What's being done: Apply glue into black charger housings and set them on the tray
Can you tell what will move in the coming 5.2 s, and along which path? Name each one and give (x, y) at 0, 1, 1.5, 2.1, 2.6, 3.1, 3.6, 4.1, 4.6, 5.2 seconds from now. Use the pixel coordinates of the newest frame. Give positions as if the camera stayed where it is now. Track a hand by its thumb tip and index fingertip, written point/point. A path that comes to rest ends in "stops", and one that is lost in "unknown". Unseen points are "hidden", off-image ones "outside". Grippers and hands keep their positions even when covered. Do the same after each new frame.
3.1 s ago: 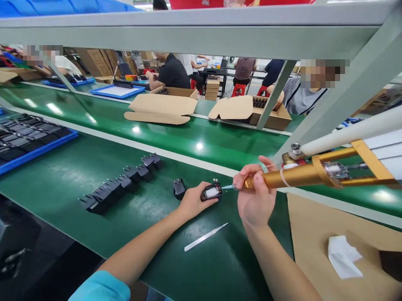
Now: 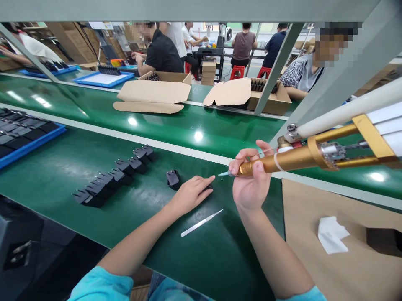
gold glue dispenser: (289, 160) (289, 160) (289, 160) (290, 159) (292, 159) (291, 157) (287, 159) (281, 168) (279, 188) (279, 190)
black charger housing: hidden hidden (198, 184) (201, 189) (203, 190) (199, 175) (201, 180) stops
black charger housing: (174, 179) (174, 179) (174, 179) (174, 179) (174, 179) (174, 179) (176, 187) (186, 200) (190, 198) (191, 199)
left hand: (211, 190)/(217, 178) (211, 193)/(219, 178) (195, 173)/(206, 165) (201, 185)/(206, 165) (207, 199)/(208, 171) (203, 182)/(201, 160) (182, 194)/(180, 168) (180, 194)/(180, 183) (194, 203)/(190, 191) (198, 204)/(193, 192)
right hand: (255, 160)/(257, 145) (255, 160)/(257, 145) (255, 159)/(259, 145) (259, 158)/(267, 153) (258, 157)/(266, 151) (259, 157)/(266, 149) (255, 160)/(264, 151) (248, 168)/(254, 156) (242, 192)/(240, 173) (245, 195)/(238, 189)

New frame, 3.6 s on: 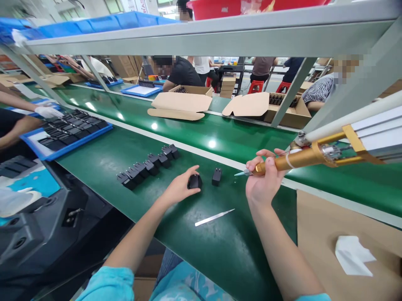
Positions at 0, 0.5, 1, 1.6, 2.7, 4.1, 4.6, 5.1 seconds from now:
gold glue dispenser: (296, 159) (291, 165) (287, 175) (286, 176) (285, 181) (293, 167) stops
black charger housing: (194, 181) (202, 194) (205, 193) (208, 192) (221, 191) (203, 200) (207, 202) (204, 192)
left hand: (199, 188)/(199, 166) (198, 187)/(198, 178) (210, 197)/(207, 186) (214, 195)/(211, 185) (226, 197)/(222, 183) (207, 199)/(215, 191) (212, 208)/(215, 197) (204, 180)/(206, 179)
right hand: (269, 158)/(277, 152) (262, 162)/(267, 155) (256, 177)/(256, 163) (258, 178)/(253, 175) (260, 184)/(252, 169) (267, 170)/(263, 157) (267, 167)/(265, 157) (269, 164)/(269, 154)

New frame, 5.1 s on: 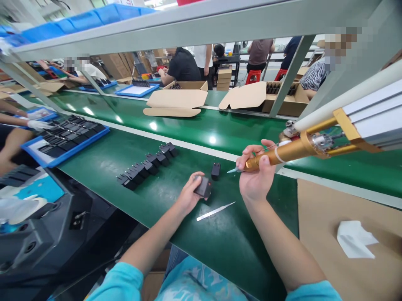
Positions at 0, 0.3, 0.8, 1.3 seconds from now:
gold glue dispenser: (286, 152) (292, 148) (342, 168) (398, 169)
black charger housing: (203, 187) (209, 174) (210, 170) (233, 206)
left hand: (202, 175)/(204, 174) (203, 165)/(212, 168) (206, 164)/(214, 166) (232, 190)/(239, 199)
right hand: (263, 154)/(263, 144) (268, 149)/(271, 141) (283, 172)/(325, 162) (224, 216)/(238, 189)

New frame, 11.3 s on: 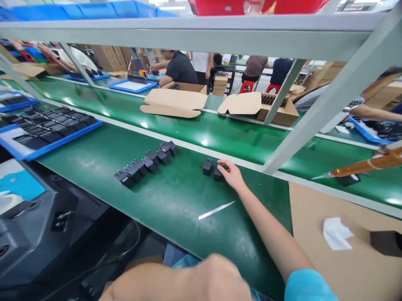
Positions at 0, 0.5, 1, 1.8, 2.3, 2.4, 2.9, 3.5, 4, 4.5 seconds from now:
black charger housing: (208, 166) (209, 164) (209, 164) (210, 164) (210, 162) (211, 161) (212, 164) (208, 164) (216, 168) (141, 165)
black charger housing: (219, 172) (219, 170) (219, 170) (219, 168) (220, 167) (221, 167) (219, 170) (217, 169) (221, 173) (154, 163)
left hand: (239, 241)/(222, 244) (216, 177)/(214, 169) (217, 176)/(215, 168) (217, 175)/(216, 170) (214, 177)/(221, 174) (214, 177)/(223, 174) (211, 174)/(218, 166) (211, 172)/(210, 151) (217, 174)/(211, 154) (151, 173)/(139, 150)
right hand: (219, 166)/(217, 162) (219, 167)/(216, 163) (219, 166)/(217, 163) (219, 166)/(215, 163) (219, 170)/(216, 162) (219, 170)/(216, 163) (225, 165)/(220, 161) (211, 176)/(217, 159) (212, 179)/(218, 160) (215, 177)/(219, 161)

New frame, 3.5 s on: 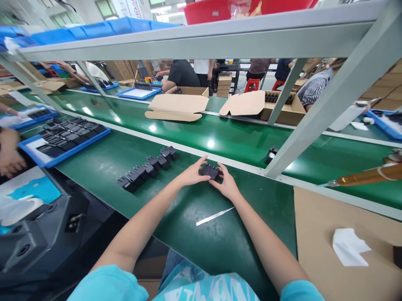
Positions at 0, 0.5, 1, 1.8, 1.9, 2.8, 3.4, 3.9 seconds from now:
gold glue dispenser: (380, 175) (380, 175) (380, 175) (380, 175) (380, 175) (380, 175) (332, 186) (282, 165)
black charger housing: (206, 170) (215, 173) (143, 171) (114, 151) stops
black charger housing: (215, 174) (220, 178) (154, 170) (120, 153) stops
black charger housing: (271, 156) (271, 156) (271, 156) (228, 145) (228, 144) (205, 188) (208, 195) (203, 191)
left hand: (210, 177)/(209, 156) (216, 179)/(210, 159) (149, 180)/(138, 158) (120, 153)/(110, 145) (122, 154)/(112, 146) (215, 188)/(217, 166) (212, 179)/(214, 176) (213, 202)/(217, 191)
right hand: (210, 181)/(217, 163) (211, 185)/(218, 164) (214, 183)/(220, 166) (232, 152)/(247, 139) (231, 146)/(243, 137) (364, 202)/outside (298, 179)/(306, 173) (252, 156)/(256, 152)

